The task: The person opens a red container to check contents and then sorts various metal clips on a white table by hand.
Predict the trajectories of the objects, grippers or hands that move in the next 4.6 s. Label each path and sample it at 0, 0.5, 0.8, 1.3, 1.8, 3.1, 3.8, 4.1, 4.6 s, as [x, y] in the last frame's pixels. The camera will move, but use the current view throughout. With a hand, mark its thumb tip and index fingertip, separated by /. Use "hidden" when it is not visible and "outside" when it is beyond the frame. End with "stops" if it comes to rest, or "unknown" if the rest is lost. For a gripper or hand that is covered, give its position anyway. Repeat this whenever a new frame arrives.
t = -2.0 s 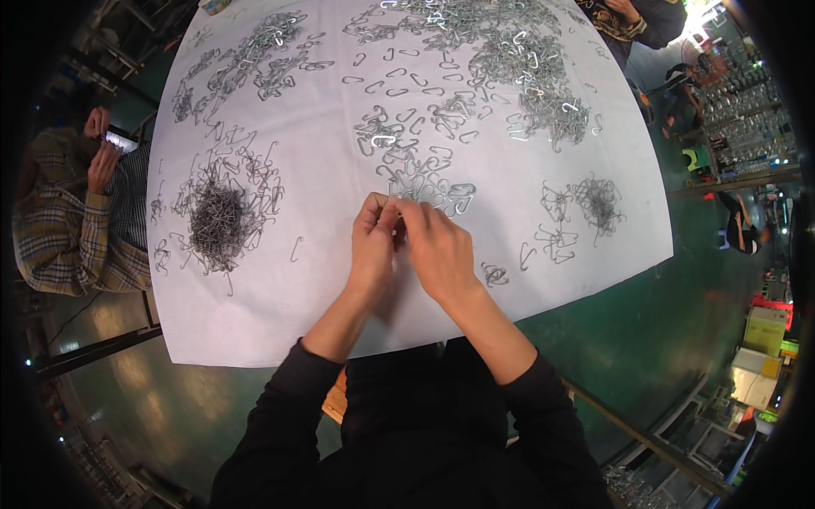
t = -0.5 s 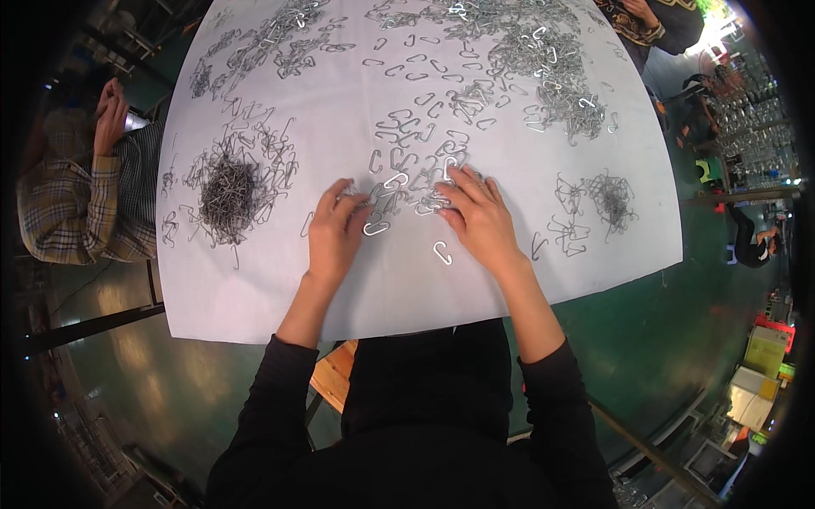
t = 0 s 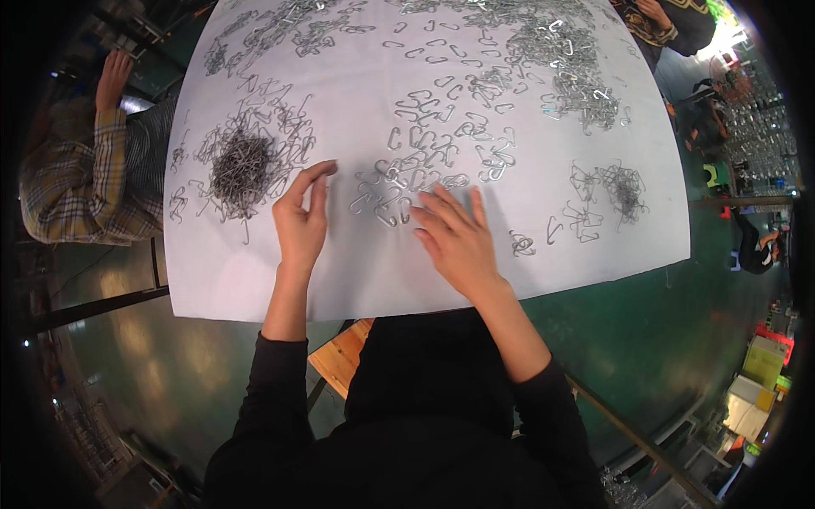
silver C-shaped clip: hidden hidden hidden [480, 125] [452, 120] [460, 134] [465, 132] [461, 132] [456, 128]
left hand: [324, 181]/[332, 166] [395, 202]/[399, 179] [479, 92]/[479, 80] [474, 118]/[475, 118] [444, 113]/[446, 106] [448, 120]/[455, 127] [453, 127]/[451, 118] [461, 128]/[459, 125] [449, 110]/[446, 111]
right hand: [420, 233]/[419, 213] [463, 257]/[459, 242] [478, 247]/[475, 231] [511, 183]/[508, 166] [498, 152]/[513, 126] [505, 147]/[512, 123] [474, 156]/[476, 146] [476, 154]/[482, 142] [484, 149]/[487, 140]

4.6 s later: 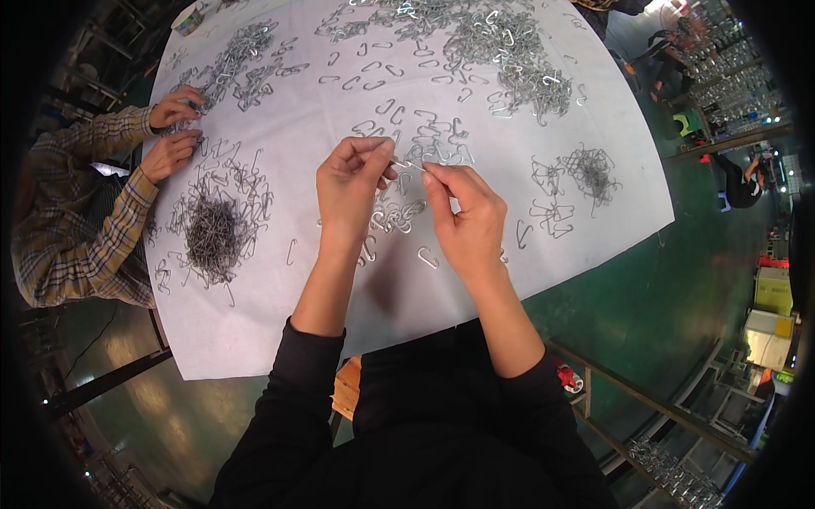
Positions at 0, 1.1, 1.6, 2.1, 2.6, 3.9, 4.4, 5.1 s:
silver C-shaped clip: [399, 160] [417, 156] [408, 160] [435, 156] hidden hidden hidden hidden
silver C-shaped clip: [416, 165] [430, 166] [420, 166] [449, 157] hidden hidden hidden hidden
tangled bunch of silver clips: hidden hidden hidden hidden [542, 84] outside [483, 38] hidden
left hand: [388, 145]/[386, 145] [403, 147]/[400, 147] [398, 152]/[398, 155] [425, 159]/[422, 164] [515, 83]/[509, 59] [421, 103]/[417, 84] [418, 122]/[416, 125] [389, 164]/[377, 152]
right hand: [429, 178]/[431, 168] [431, 178]/[432, 168] [440, 191]/[432, 162] [458, 166]/[459, 154] [511, 134]/[521, 111] outside [457, 146]/[455, 105] [462, 95]/[455, 83]

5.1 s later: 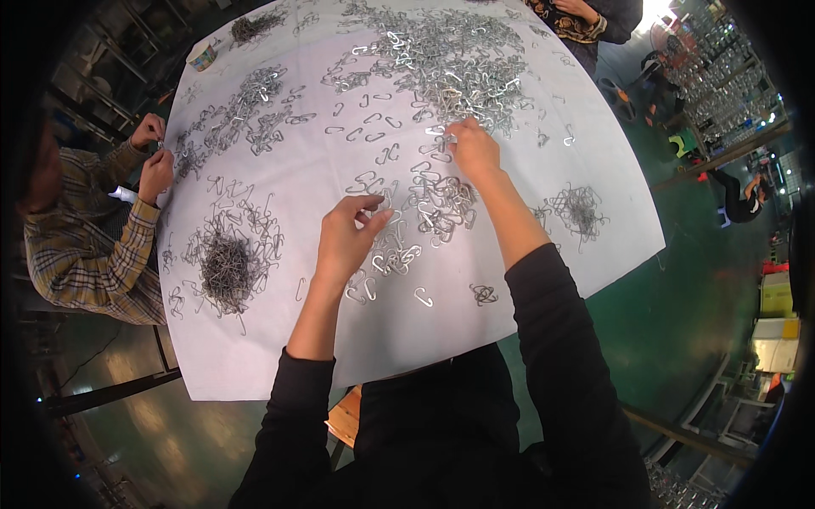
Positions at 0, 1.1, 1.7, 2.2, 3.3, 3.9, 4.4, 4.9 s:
interlocked silver clips: [451, 136] [435, 158] [411, 195] [410, 195] hidden hidden hidden hidden
interlocked silver clips: hidden hidden hidden hidden [440, 134] [405, 176] hidden hidden
left hand: [387, 212]/[377, 201] [404, 191]/[406, 185] [394, 182]/[397, 180] [400, 184]/[403, 183] [426, 127]/[427, 132] [391, 168]/[394, 173] [418, 219]/[423, 208] [368, 200]/[380, 188]
right hand: [455, 143]/[448, 131] [441, 163]/[446, 158] [430, 200]/[428, 193] [424, 205]/[418, 195] [447, 170]/[460, 139] [416, 185]/[410, 177] [457, 208]/[456, 186] [447, 230]/[445, 218]

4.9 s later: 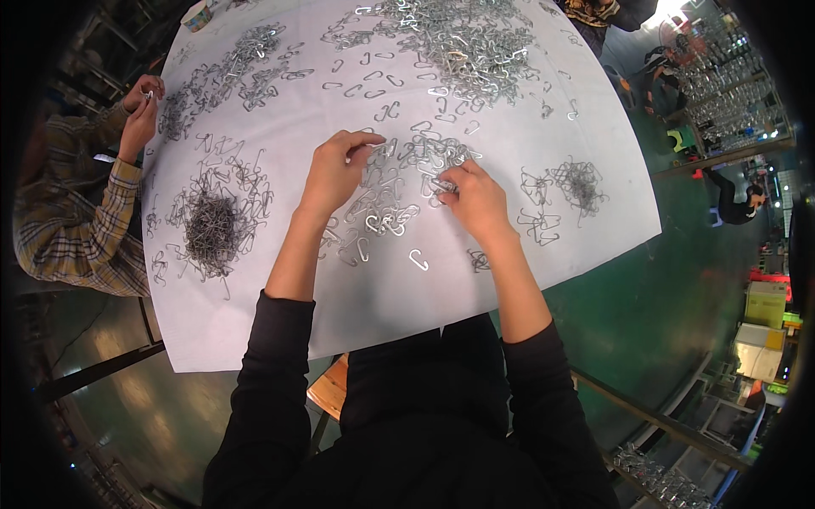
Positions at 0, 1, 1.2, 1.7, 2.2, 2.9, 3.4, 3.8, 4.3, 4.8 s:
interlocked silver clips: [444, 186] [440, 167] [437, 177] [454, 193] [462, 176] [437, 192] [428, 198] [420, 193] [452, 191] hidden
left hand: [366, 156]/[380, 145] [396, 201]/[391, 174] [429, 187]/[427, 168] [419, 186]/[422, 179] [415, 222]/[435, 206] [417, 178]/[422, 180] [415, 194]/[414, 196] [406, 188]/[407, 195] [419, 196]/[411, 202] [434, 164]/[427, 158]
right hand: [447, 192]/[446, 180] [451, 158]/[450, 155] [449, 171]/[448, 168] [473, 173]/[471, 167] [466, 171]/[471, 165] [460, 205]/[464, 203] [445, 210]/[450, 209] [430, 196]/[435, 196] [463, 176]/[468, 171] [465, 192]/[475, 174]

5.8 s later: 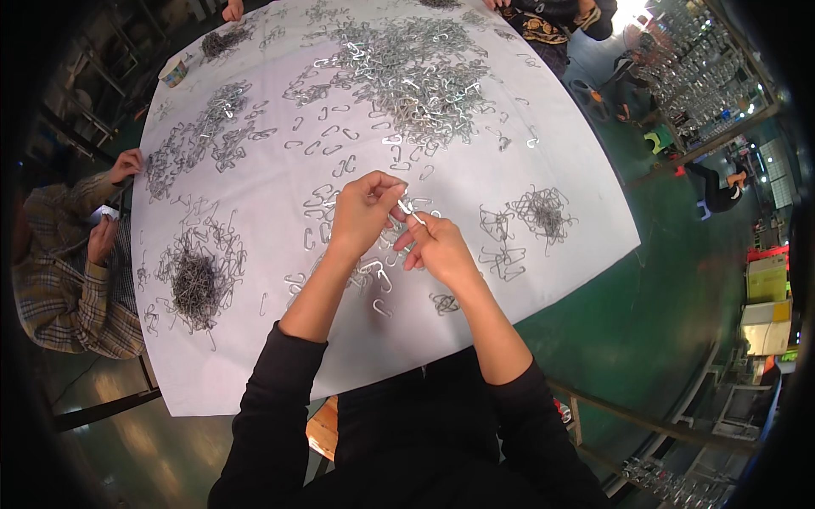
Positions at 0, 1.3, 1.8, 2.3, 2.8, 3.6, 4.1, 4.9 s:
small tangle of metal clips: [504, 143] [505, 142] [425, 186] [409, 221] [410, 229] hidden hidden hidden
silver clip with wire gate: [531, 139] [531, 139] [531, 139] [531, 139] [531, 139] [531, 140] [441, 167] [449, 267]
left hand: [399, 188]/[400, 189] [364, 220]/[365, 219] [399, 207]/[410, 211] [387, 212]/[395, 208] [389, 217]/[394, 210] [356, 227]/[355, 224] [398, 207]/[402, 199] [422, 254]/[427, 255]
right hand: [410, 217]/[398, 226] [506, 144]/[512, 143] [444, 192]/[445, 195] [430, 221]/[432, 238] [434, 227]/[438, 246] [533, 125]/[544, 123] [457, 166]/[456, 164] [470, 264]/[473, 259]

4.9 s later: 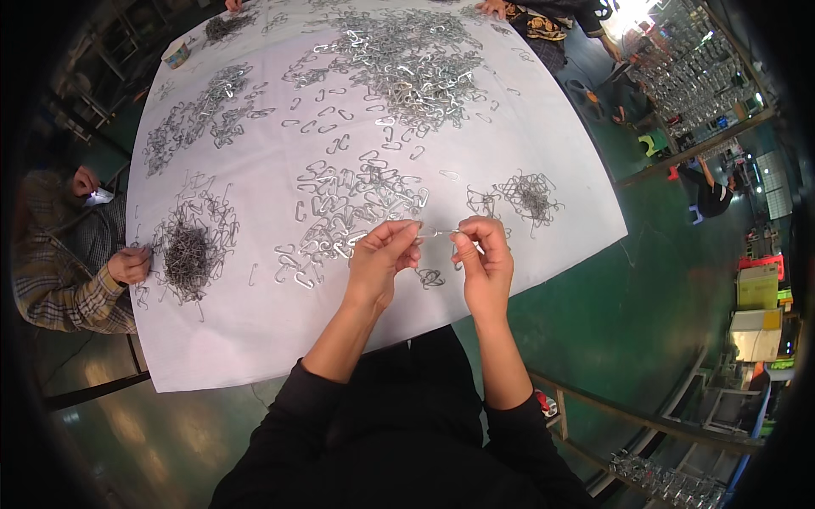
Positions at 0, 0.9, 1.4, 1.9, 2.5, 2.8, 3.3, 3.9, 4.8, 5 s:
thin wire spring: hidden hidden hidden [491, 249] [465, 274] [464, 274] [450, 285] [474, 283] [447, 263] [438, 257]
silver C-shaped clip: hidden hidden [404, 240] [404, 240] [411, 227] [402, 226] [435, 276] hidden hidden hidden
silver C-shaped clip: hidden hidden hidden hidden hidden hidden hidden [412, 224] [430, 229] [435, 243]
left hand: [411, 225]/[416, 227] [342, 234]/[343, 217] [370, 273]/[376, 238] [355, 287]/[362, 269] [413, 238]/[409, 229] [398, 233]/[398, 228] [426, 261]/[426, 261] [407, 237]/[410, 225] [426, 232]/[430, 230] [427, 243]/[433, 242]
right hand: [457, 235]/[460, 231] [408, 218]/[416, 194] [486, 278]/[484, 266] [498, 249]/[502, 244] [472, 273]/[467, 277] [470, 276]/[463, 274] [455, 291]/[457, 288] [480, 287]/[482, 285] [456, 264]/[452, 260] [451, 264]/[447, 258]

